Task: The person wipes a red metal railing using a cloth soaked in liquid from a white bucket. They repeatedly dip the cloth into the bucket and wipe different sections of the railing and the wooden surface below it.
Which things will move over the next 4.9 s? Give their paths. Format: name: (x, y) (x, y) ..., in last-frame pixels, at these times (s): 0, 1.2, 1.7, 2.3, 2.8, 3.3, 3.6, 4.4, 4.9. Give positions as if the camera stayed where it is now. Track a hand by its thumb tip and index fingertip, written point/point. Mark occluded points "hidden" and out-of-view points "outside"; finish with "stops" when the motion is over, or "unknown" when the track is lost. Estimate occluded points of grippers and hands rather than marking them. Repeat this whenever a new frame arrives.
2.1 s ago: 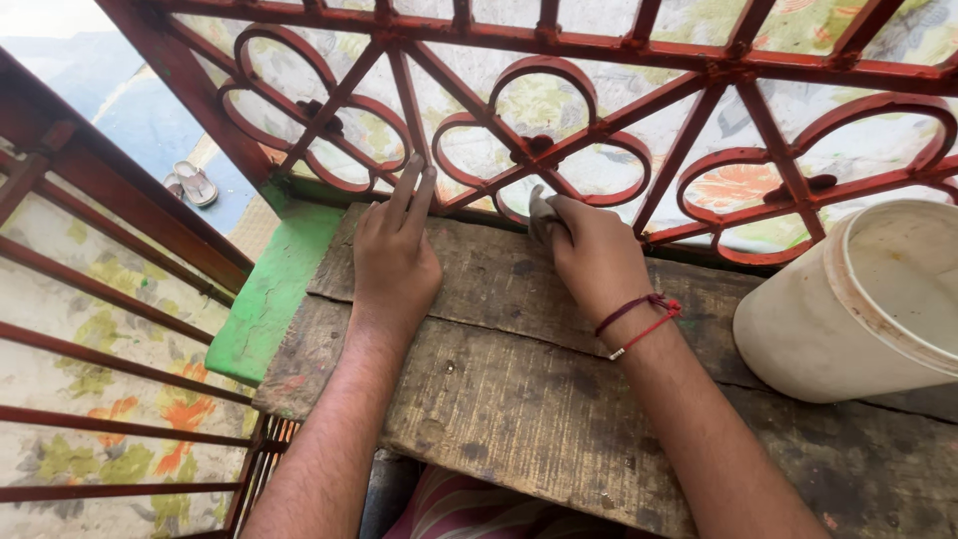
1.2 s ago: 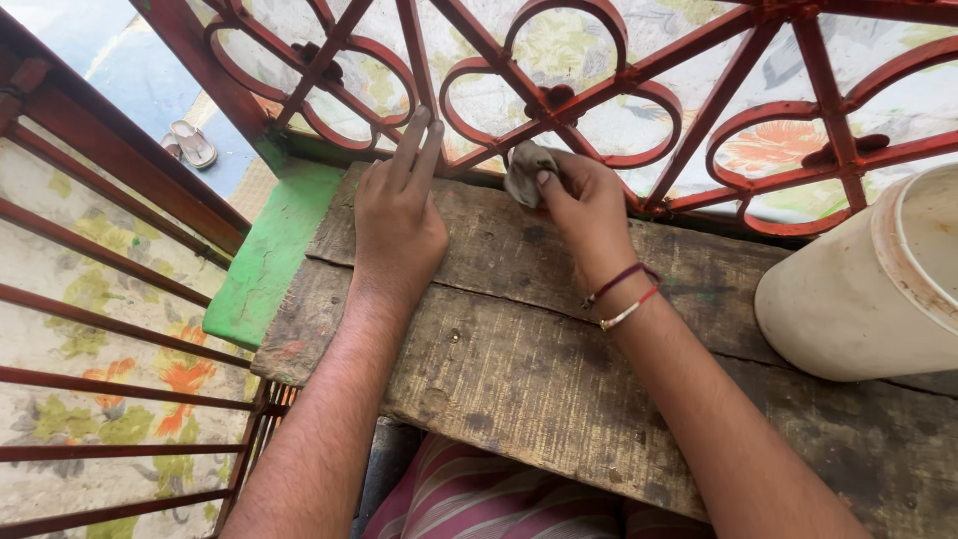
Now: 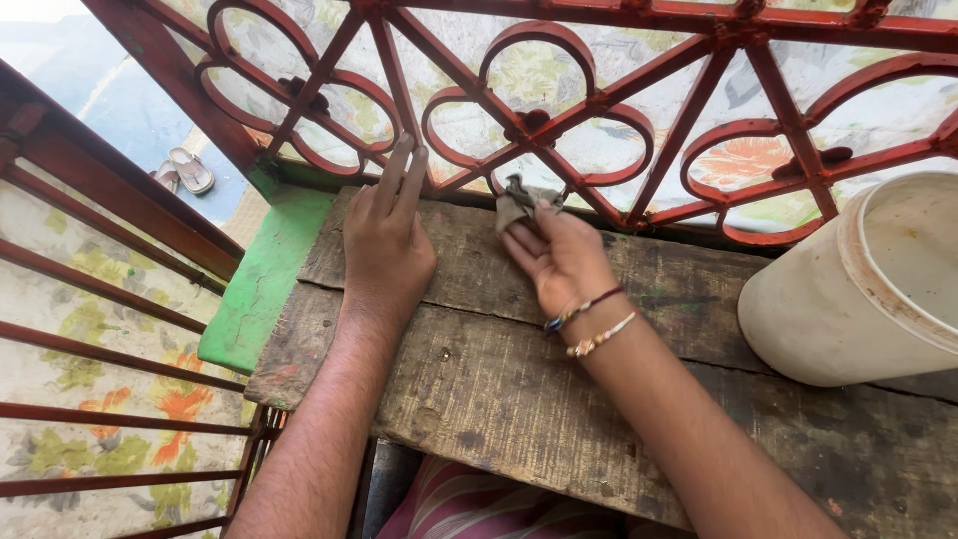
small grey cloth: (521, 204) (512, 184) (512, 179) (509, 184) (502, 187) (527, 203) (500, 194) (507, 191) (472, 199)
right hand: (543, 205)/(528, 202) (526, 190)/(531, 162) (527, 188)/(532, 159) (530, 192)/(524, 158) (512, 196)/(511, 159) (545, 206)/(537, 188) (523, 213)/(503, 175) (519, 193)/(509, 177) (494, 216)/(484, 165)

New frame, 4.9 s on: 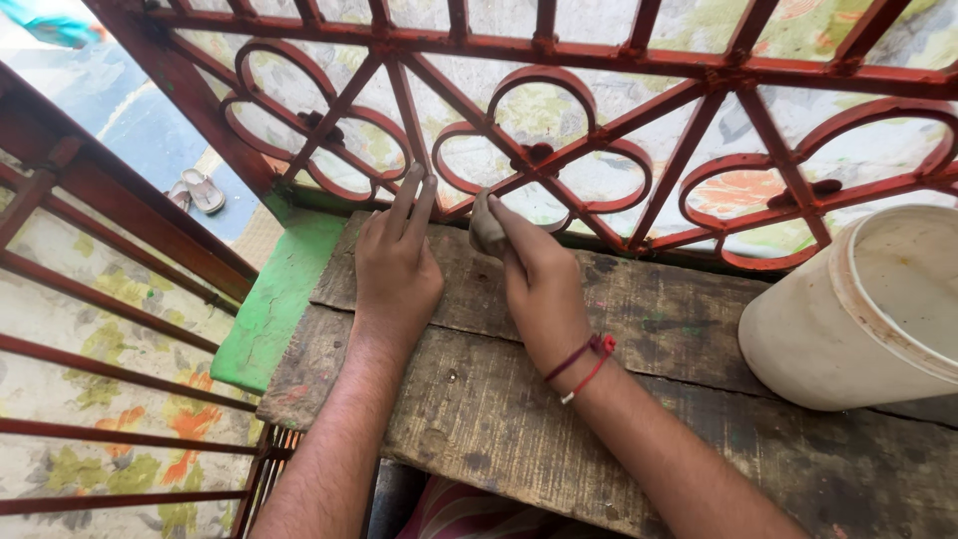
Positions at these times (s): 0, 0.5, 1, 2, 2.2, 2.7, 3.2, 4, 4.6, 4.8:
small grey cloth: (485, 226) (564, 227) (718, 166) (631, 221) (606, 251) (597, 248) (597, 249) (580, 282) (664, 367) (700, 379)
right hand: (505, 242)/(496, 194) (575, 246)/(580, 198) (727, 194)/(743, 134) (642, 255)/(616, 210) (644, 278)/(610, 233) (620, 272)/(601, 229) (615, 268)/(599, 228) (598, 284)/(586, 258) (687, 374)/(678, 335) (718, 391)/(711, 350)

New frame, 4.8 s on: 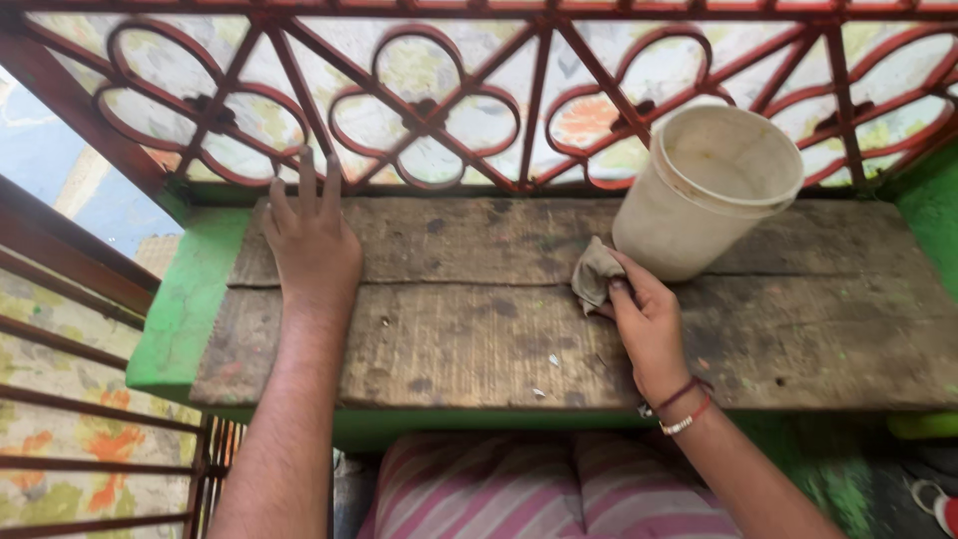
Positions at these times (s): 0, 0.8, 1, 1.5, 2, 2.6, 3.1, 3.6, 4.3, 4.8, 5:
small grey cloth: (596, 275) (611, 267) (612, 267) (752, 224) (709, 170) (702, 172) (697, 174) (743, 140) (779, 142) (803, 119) (805, 96)
left hand: (336, 222)/(329, 163) (568, 255)/(565, 219) (562, 260)/(563, 228) (563, 256)/(560, 222) (555, 251)/(551, 214) (551, 251)/(545, 211) (554, 248)/(546, 208) (553, 248)/(547, 211) (698, 255)/(713, 177) (764, 174)/(775, 88) (772, 143)/(780, 89)
right hand: (610, 280)/(599, 251) (626, 277)/(619, 244) (629, 274)/(621, 241) (781, 245)/(778, 191) (714, 178)/(686, 168) (651, 165)/(639, 159) (695, 177)/(676, 173) (781, 136)/(757, 102) (819, 150)/(790, 123) (851, 131)/(791, 116) (891, 100)/(841, 79)

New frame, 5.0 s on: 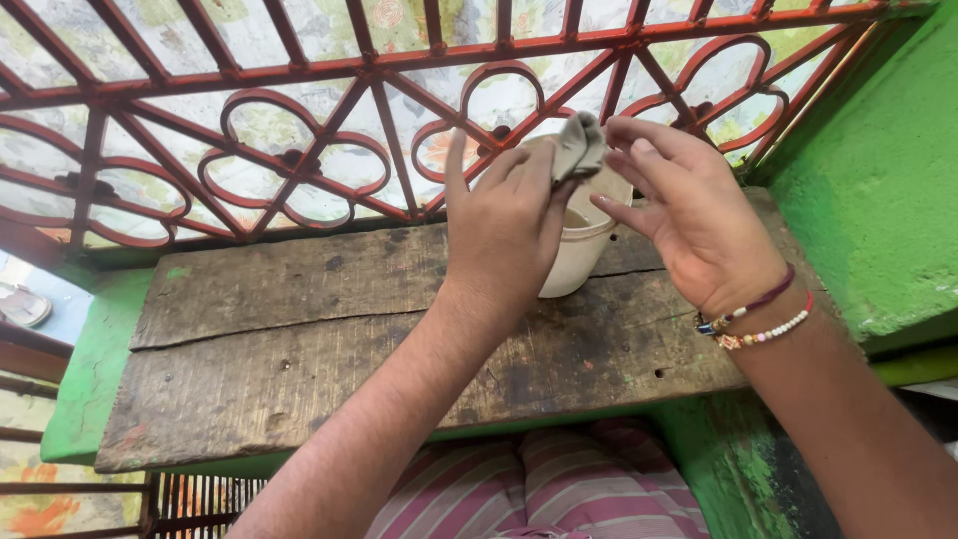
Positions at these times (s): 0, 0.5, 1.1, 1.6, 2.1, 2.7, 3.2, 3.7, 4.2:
small grey cloth: (576, 148) (610, 184) (595, 179) (613, 166) hidden hidden hidden hidden hidden
left hand: (561, 188)/(555, 145) (588, 214)/(584, 171) (562, 197)/(577, 165) (575, 187)/(579, 120) (705, 179)/(724, 84) (626, 129)/(659, 57) (599, 126)/(620, 104) (590, 127)/(615, 115) (583, 134)/(615, 121)
right hand: (639, 146)/(611, 128) (591, 168)/(555, 121) (568, 128)/(540, 115) (606, 113)/(559, 102) (638, 87)/(546, 94) (609, 105)/(544, 113) (585, 130)/(548, 145) (588, 133)/(562, 140) (586, 138)/(564, 140)

